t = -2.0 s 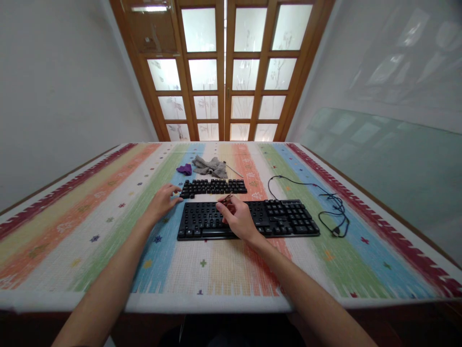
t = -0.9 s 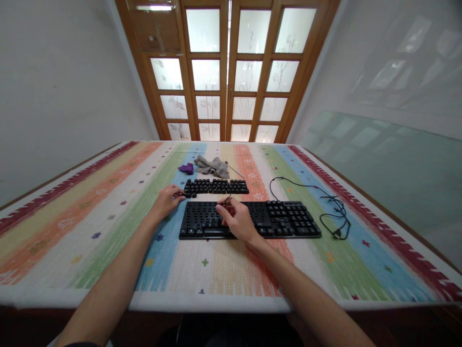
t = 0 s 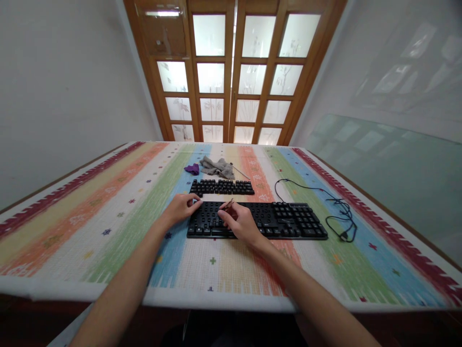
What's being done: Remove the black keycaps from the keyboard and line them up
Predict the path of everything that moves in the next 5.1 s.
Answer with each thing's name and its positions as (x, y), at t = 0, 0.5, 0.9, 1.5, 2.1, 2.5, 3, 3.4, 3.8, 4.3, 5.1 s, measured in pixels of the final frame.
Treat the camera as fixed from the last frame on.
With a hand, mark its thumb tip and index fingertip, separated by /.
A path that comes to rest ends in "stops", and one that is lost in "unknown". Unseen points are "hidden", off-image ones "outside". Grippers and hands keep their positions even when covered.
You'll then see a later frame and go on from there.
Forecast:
thin metal keycap puller: (227, 203) (207, 205) (209, 195) (232, 195) (237, 197) (240, 197) (244, 193) (245, 192) (245, 191) (244, 192) (240, 195)
black keycap: hidden hidden (210, 214) (225, 204) (217, 213) (207, 198) (200, 192) (205, 195) stops
left hand: (201, 202)/(200, 204) (206, 208)/(204, 212) (205, 208)/(204, 212) (219, 218)/(222, 204) (220, 222)/(220, 214) (211, 203)/(209, 197) (203, 194)/(201, 188) (207, 197)/(208, 195) stops
right hand: (219, 211)/(220, 211) (202, 217)/(207, 218) (203, 202)/(208, 208) (230, 199)/(228, 199) (232, 202)/(230, 202) (235, 201)/(233, 202) (240, 198)/(238, 199) (241, 197)/(238, 197) (241, 196)/(238, 196) (239, 196)/(237, 197) (234, 200)/(233, 201)

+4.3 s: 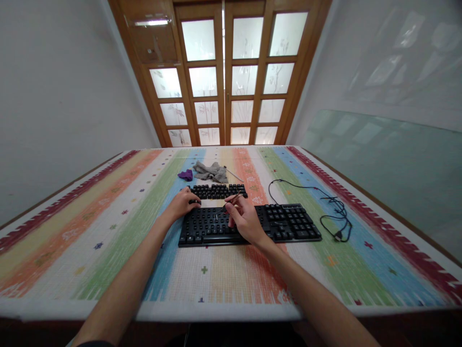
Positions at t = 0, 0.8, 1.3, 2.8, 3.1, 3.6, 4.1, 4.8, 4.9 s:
thin metal keycap puller: (232, 199) (229, 201) (227, 203) (221, 215) (215, 212) (211, 216) (205, 201) (226, 201) (229, 201)
black keycap: hidden hidden hidden hidden hidden hidden (205, 222) (220, 210) (222, 215)
left hand: (199, 205)/(201, 204) (198, 204)/(200, 204) (198, 204)/(199, 200) (201, 203)/(197, 208) (201, 205)/(198, 211) (202, 206)/(197, 213) (203, 210)/(199, 216) (219, 226)/(220, 216) (220, 228)/(220, 217)
right hand: (227, 203)/(226, 204) (221, 208)/(222, 208) (220, 209)/(221, 210) (212, 223)/(213, 224) (207, 220)/(210, 221) (203, 225)/(207, 225) (201, 210)/(206, 217) (222, 205)/(222, 204) (225, 207)/(224, 206)

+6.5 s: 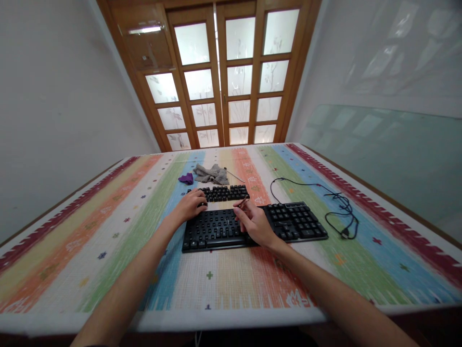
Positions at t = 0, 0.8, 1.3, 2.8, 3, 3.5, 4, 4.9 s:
thin metal keycap puller: (241, 202) (242, 202) (241, 204) (211, 211) (218, 206) (232, 203) (237, 204) (246, 200)
black keycap: hidden hidden hidden hidden (216, 219) (226, 213) (221, 219) (221, 219)
left hand: (207, 207)/(206, 207) (206, 206)/(206, 207) (205, 206)/(207, 206) (212, 224)/(218, 223) (212, 224)/(219, 223) (219, 230)/(220, 215) (222, 228)/(220, 219) (224, 221)/(222, 223)
right hand: (235, 208)/(234, 210) (235, 208)/(235, 210) (234, 209)/(234, 211) (206, 220)/(211, 224) (212, 208)/(216, 215) (229, 209)/(227, 207) (235, 210)/(231, 207) (239, 205)/(238, 204)

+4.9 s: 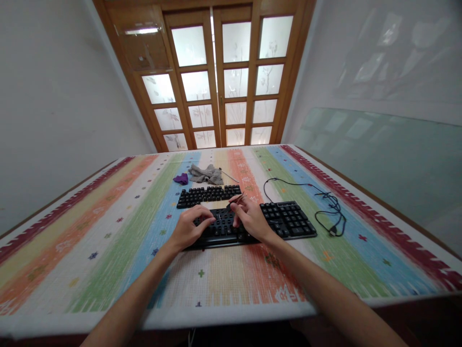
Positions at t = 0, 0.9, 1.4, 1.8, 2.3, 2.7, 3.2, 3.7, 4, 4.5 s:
thin metal keycap puller: (237, 199) (242, 196) (243, 196) (242, 196) (241, 198) (238, 200) (232, 209) (226, 210) (216, 217) (216, 202)
black keycap: (213, 218) (217, 225) (204, 203) stops
left hand: (216, 219)/(214, 222) (215, 229)/(223, 225) (205, 206)/(207, 204) (203, 206)/(205, 205) (202, 205)/(204, 203) (202, 205)/(204, 203) (206, 206)/(206, 206) (210, 216)/(212, 218) stops
right hand: (230, 203)/(230, 203) (236, 199)/(235, 199) (237, 200)/(236, 199) (235, 202)/(235, 201) (234, 203)/(233, 202) (231, 207)/(231, 207) (222, 218)/(225, 217) (217, 221)/(220, 220) (210, 228)/(214, 229) (212, 209)/(215, 215)

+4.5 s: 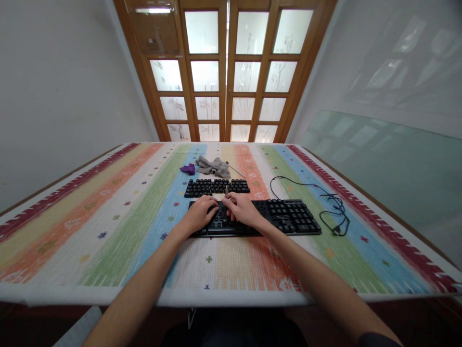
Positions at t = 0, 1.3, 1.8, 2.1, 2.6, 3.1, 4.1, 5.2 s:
thin metal keycap puller: (227, 193) (241, 197) (246, 192) (246, 192) (246, 193) (245, 194) (232, 206) (243, 191)
black keycap: (224, 208) (233, 216) (229, 203) (219, 192) stops
left hand: (218, 208)/(219, 211) (229, 221)/(228, 218) (226, 207)/(223, 206) (216, 195)/(215, 194) (214, 196)/(212, 195) (213, 195)/(214, 194) (228, 209)/(226, 213) (229, 219)/(234, 206)
right hand: (222, 199)/(224, 206) (235, 203)/(235, 206) (241, 197)/(240, 199) (240, 197)/(240, 200) (239, 199)/(240, 202) (238, 200)/(240, 203) (228, 216)/(229, 219) (239, 195)/(236, 198)

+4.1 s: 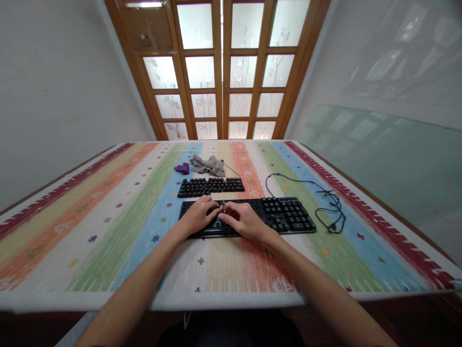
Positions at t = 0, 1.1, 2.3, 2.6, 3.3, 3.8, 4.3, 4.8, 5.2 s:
thin metal keycap puller: (224, 206) (235, 190) (250, 188) (248, 190) (248, 189) (242, 193) (237, 200) (232, 198) (239, 191)
black keycap: hidden (229, 203) (216, 193) stops
black keycap: hidden hidden hidden hidden hidden hidden hidden (231, 217) (232, 205)
left hand: (220, 209)/(219, 213) (221, 219)/(226, 205) (216, 196)/(213, 192) (214, 197)/(216, 198) (213, 195)/(215, 196) (215, 195)/(214, 194) (222, 218)/(229, 211) (222, 218)/(230, 211) (225, 217)/(230, 207)
right hand: (219, 216)/(221, 219) (230, 195)/(228, 197) (243, 191)/(240, 191) (239, 194)/(238, 195) (240, 194)/(238, 194) (234, 200)/(235, 203) (228, 211)/(231, 212) (226, 205)/(228, 210) (233, 197)/(234, 201)

